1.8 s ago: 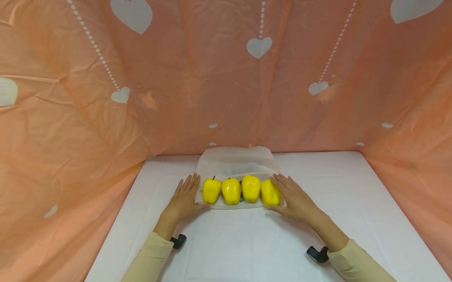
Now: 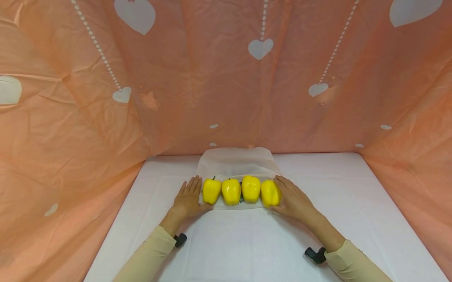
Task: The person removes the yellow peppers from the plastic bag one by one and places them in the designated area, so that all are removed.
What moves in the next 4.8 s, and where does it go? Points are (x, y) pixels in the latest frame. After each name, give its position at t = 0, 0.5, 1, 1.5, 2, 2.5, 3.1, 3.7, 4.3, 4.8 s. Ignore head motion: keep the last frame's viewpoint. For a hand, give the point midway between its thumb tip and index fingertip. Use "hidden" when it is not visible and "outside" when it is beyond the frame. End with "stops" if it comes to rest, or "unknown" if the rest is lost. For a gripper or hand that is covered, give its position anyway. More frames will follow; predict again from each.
yellow bell pepper: (270, 193) (271, 192) (272, 190) (277, 184) (287, 179) (298, 176) (305, 175) (300, 176) (295, 175) (294, 175)
right hand: (270, 194) (269, 193) (271, 192) (278, 187) (287, 181) (298, 177) (304, 177) (298, 178) (293, 176) (292, 176)

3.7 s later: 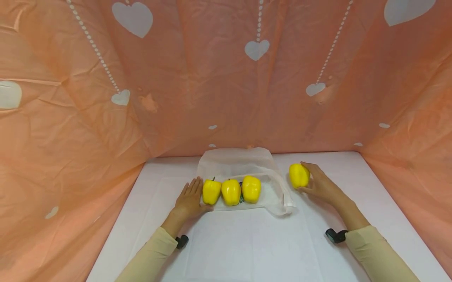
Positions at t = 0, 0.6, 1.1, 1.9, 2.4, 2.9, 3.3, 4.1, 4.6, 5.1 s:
right hand: (298, 177) (293, 176) (291, 175) (290, 176) (288, 175) (277, 179) (270, 183) (259, 190) (254, 190) (252, 189)

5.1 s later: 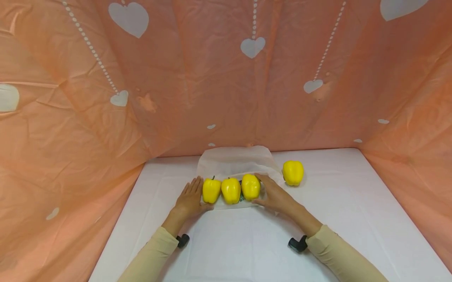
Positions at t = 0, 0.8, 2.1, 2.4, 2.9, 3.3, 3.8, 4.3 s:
yellow bell pepper: (251, 187) (251, 189) (274, 185) (282, 183) (295, 180) (305, 173) (315, 169) (317, 168)
right hand: (251, 188) (252, 189) (275, 187) (284, 185) (296, 180) (307, 176) (317, 172) (319, 171)

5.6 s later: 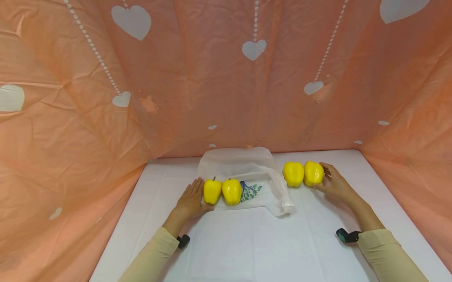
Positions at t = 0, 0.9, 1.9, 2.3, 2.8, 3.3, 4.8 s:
right hand: (314, 175) (315, 176) (307, 172) (297, 174) (281, 178) (266, 183) (232, 192)

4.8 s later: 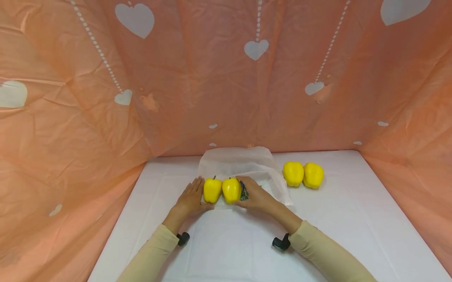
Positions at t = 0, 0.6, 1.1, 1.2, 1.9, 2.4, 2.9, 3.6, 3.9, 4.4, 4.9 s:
yellow bell pepper: (232, 190) (231, 190) (234, 192) (235, 192) (245, 189) (260, 186) (276, 183) (297, 178) (308, 176) (322, 173) (332, 171)
right hand: (232, 191) (231, 191) (233, 191) (234, 191) (246, 189) (260, 186) (277, 183) (299, 180) (309, 177) (323, 174) (335, 172)

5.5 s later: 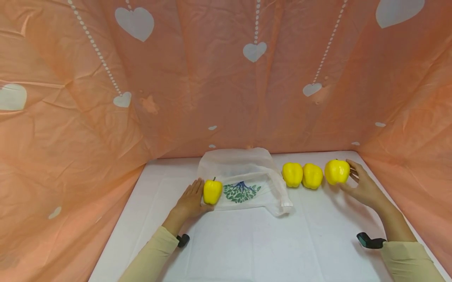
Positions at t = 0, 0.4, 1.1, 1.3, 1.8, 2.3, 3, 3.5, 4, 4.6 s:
right hand: (340, 172) (338, 175) (333, 176) (332, 176) (333, 175) (333, 174) (315, 172) (297, 175) (279, 180) (261, 184)

